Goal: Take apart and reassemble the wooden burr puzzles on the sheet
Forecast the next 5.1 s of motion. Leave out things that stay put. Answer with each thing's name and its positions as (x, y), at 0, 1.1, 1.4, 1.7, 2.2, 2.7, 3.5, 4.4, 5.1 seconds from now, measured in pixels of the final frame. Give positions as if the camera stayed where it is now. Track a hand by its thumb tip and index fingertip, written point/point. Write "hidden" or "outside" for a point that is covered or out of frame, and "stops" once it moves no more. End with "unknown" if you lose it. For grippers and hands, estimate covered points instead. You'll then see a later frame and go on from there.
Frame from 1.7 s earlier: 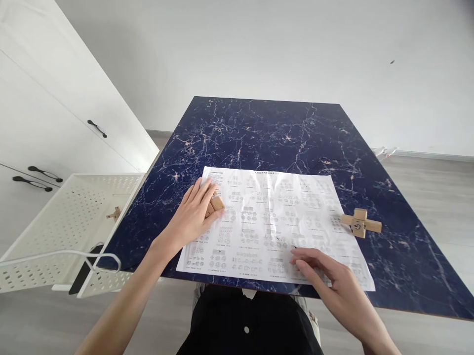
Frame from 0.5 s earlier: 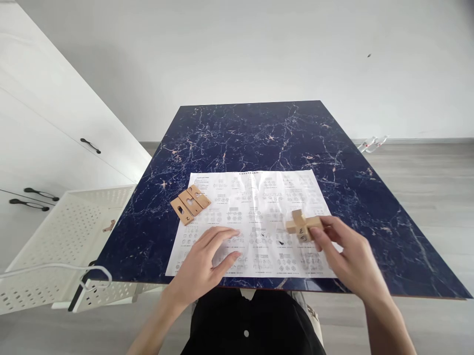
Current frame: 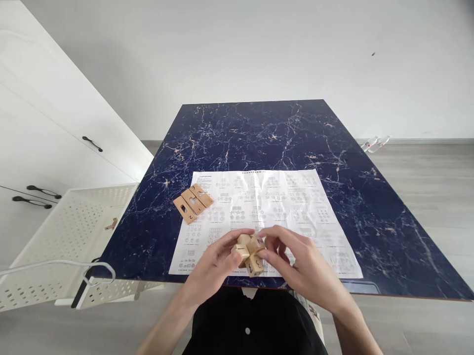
square wooden puzzle bar marked 1: (249, 252) (228, 250) (226, 252) (226, 252) (213, 240) (227, 253) (236, 239) (240, 239) (163, 239)
square wooden puzzle bar marked 2: (253, 260) (231, 246) (231, 250) (233, 251) (262, 237) (254, 232) (254, 232) (247, 236) (169, 232)
square wooden puzzle bar marked 3: (251, 248) (236, 247) (236, 248) (238, 247) (220, 238) (229, 243) (278, 220) (254, 234) (175, 226)
left hand: (244, 251)/(257, 233) (226, 246)/(233, 230) (223, 242)/(234, 229) (227, 244)/(234, 227) (220, 242)/(218, 221) (238, 271)/(220, 224) (244, 254)/(235, 221) (266, 250)/(259, 219) (187, 230)/(171, 219)
right hand: (261, 248)/(259, 244) (243, 251)/(239, 246) (242, 253)/(240, 247) (239, 264)/(238, 239) (256, 251)/(257, 219) (247, 253)/(245, 232) (286, 221)/(287, 227) (268, 241)/(262, 241) (267, 242)/(262, 244)

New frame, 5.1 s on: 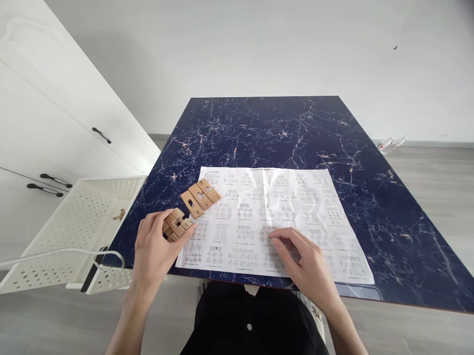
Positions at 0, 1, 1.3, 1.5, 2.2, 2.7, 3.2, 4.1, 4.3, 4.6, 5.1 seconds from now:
square wooden puzzle bar marked 1: (170, 232) (178, 219) stops
square wooden puzzle bar marked 2: (176, 225) (184, 213) stops
square wooden puzzle bar marked 3: (182, 219) (189, 205) stops
left hand: (193, 224)/(178, 212) (243, 241)/(239, 248) (238, 240)/(236, 249) (237, 239)/(235, 249) (238, 237)/(237, 247) (239, 237)/(237, 247) (239, 237)/(237, 247) (240, 237)/(238, 247) (239, 237)/(238, 246) (239, 237)/(238, 246) (243, 228)/(233, 203)

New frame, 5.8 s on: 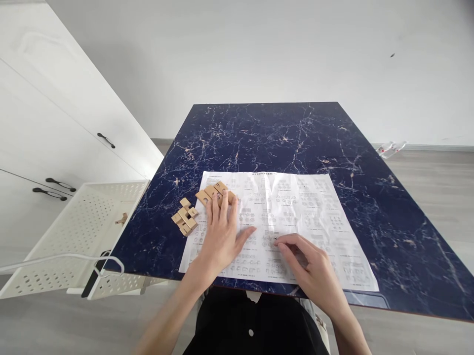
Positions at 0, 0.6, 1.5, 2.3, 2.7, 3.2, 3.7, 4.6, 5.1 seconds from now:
flat slotted wooden piece marked 2: (205, 199) (237, 224) (228, 224) (231, 231) (231, 238) (234, 246) (240, 256) (277, 246) (274, 247)
flat slotted wooden piece marked 1: (213, 194) (248, 221) (244, 219) (244, 219) (244, 219) (244, 219) (244, 219) (252, 223) (235, 210)
flat slotted wooden piece marked 3: (224, 191) (260, 221) (260, 227) (258, 239) (252, 250) (246, 253) (236, 248) (271, 241) (269, 242)
left hand: (254, 228)/(238, 193) (253, 246)/(244, 204) (244, 238)/(228, 202) (249, 253)/(224, 203) (236, 273)/(232, 210) (233, 287)/(236, 216) (244, 317)/(242, 221) (244, 224)/(251, 221) (236, 216)/(231, 215)
right hand: (280, 245)/(274, 248) (281, 246)/(275, 249) (259, 238)/(264, 231) (268, 244)/(259, 239) (265, 248)/(256, 252) (258, 251)/(250, 257) (252, 250)/(245, 249) (287, 246)/(282, 244) (282, 250)/(280, 247)

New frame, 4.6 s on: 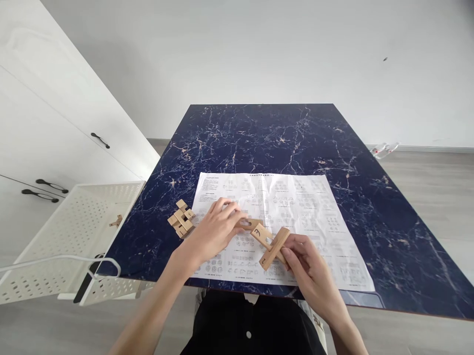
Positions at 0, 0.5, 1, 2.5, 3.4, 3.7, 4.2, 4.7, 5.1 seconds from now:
flat slotted wooden piece marked 2: (275, 248) (271, 249) (275, 249) (270, 258) (268, 260) (267, 260) (262, 258) (260, 257) (302, 216)
flat slotted wooden piece marked 1: (250, 225) (233, 213) (266, 247) (269, 264) (266, 265) (264, 266) (259, 263) (256, 263) (298, 222)
flat slotted wooden piece marked 3: (270, 244) (266, 244) (270, 254) (274, 259) (260, 258) (259, 257) (259, 257) (259, 257) (299, 219)
left hand: (242, 226)/(249, 223) (233, 218)/(229, 217) (275, 217)/(266, 243) (278, 241)/(275, 229) (273, 304)/(276, 238) (269, 305)/(275, 239) (261, 297)/(269, 239) (259, 294)/(268, 234) (238, 257)/(240, 228)
right hand: (285, 248)/(280, 246) (280, 252)/(278, 249) (278, 262)/(271, 257) (279, 266)/(273, 262) (279, 266)/(276, 261) (278, 267)/(276, 263) (278, 266)/(277, 264) (282, 266)/(280, 265) (316, 233)/(321, 228)

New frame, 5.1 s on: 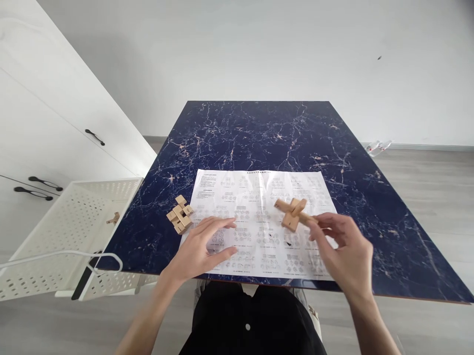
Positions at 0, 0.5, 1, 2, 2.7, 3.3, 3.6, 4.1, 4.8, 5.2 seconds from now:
square wooden puzzle bar marked 1: (176, 223) (176, 223) (176, 223) (174, 218) (190, 220) (241, 237) (236, 233) (230, 227) (231, 220) (239, 220)
square wooden puzzle bar marked 2: (181, 216) (181, 216) (181, 216) (179, 213) (196, 215) (245, 234) (245, 232) (244, 231) (244, 231) hidden
square wooden puzzle bar marked 3: (184, 205) (184, 205) (184, 205) (183, 205) (200, 205) (250, 223) (249, 219) (253, 217) (263, 214) (249, 232)
flat slotted wooden piece marked 2: (297, 209) (339, 181) stops
flat slotted wooden piece marked 1: (293, 215) (337, 189) stops
flat slotted wooden piece marked 3: (294, 212) (339, 185) stops
left hand: (236, 249)/(237, 222) (232, 241)/(236, 231) (222, 236)/(229, 231) (198, 216)/(179, 192) (214, 218)/(197, 191) (263, 246)/(253, 203) (250, 249)/(239, 206) (236, 240)/(231, 208) (242, 234)/(233, 203) (251, 240)/(238, 205)
right hand: (310, 224)/(315, 220) (352, 186)/(362, 188) (308, 225)/(309, 225) (292, 235)/(291, 240) (292, 235)/(291, 240) (287, 236)/(285, 239) (268, 237)/(262, 229) (256, 228)/(251, 220) (263, 220)/(262, 223) (253, 234)/(249, 225)

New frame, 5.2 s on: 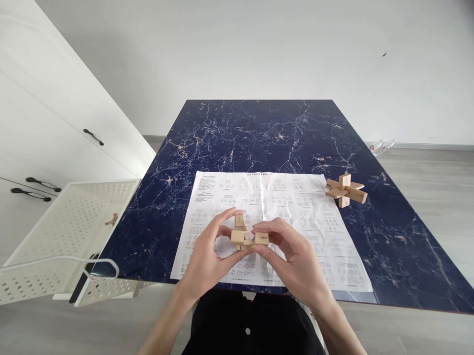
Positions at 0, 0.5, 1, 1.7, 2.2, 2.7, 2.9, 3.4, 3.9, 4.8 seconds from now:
square wooden puzzle bar marked 1: (240, 226) (251, 243) (252, 252) (244, 244) (221, 231) (222, 233) (230, 238) (235, 239) (245, 250) (247, 253)
square wooden puzzle bar marked 2: hidden hidden hidden hidden (245, 236) (253, 236) (244, 235) (251, 244) (257, 247) (249, 257)
square wooden puzzle bar marked 3: (250, 240) (252, 235) (253, 242) (244, 236) (220, 223) (221, 227) (227, 230) (233, 232) (242, 240) (247, 245)
left hand: (252, 248)/(239, 210) (263, 263)/(250, 218) (265, 272)/(255, 230) (257, 262)/(238, 220) (232, 243)/(213, 214) (235, 250)/(215, 217) (243, 255)/(222, 219) (250, 258)/(228, 220) (258, 265)/(244, 227) (261, 279)/(245, 234)
right hand: (255, 243)/(250, 232) (257, 238)/(260, 232) (256, 239)/(258, 238) (255, 238)/(253, 232) (248, 245)/(245, 234) (258, 244)/(253, 236) (249, 245)/(250, 239) (255, 249)/(248, 244) (262, 247)/(254, 238) (260, 256)/(254, 238)

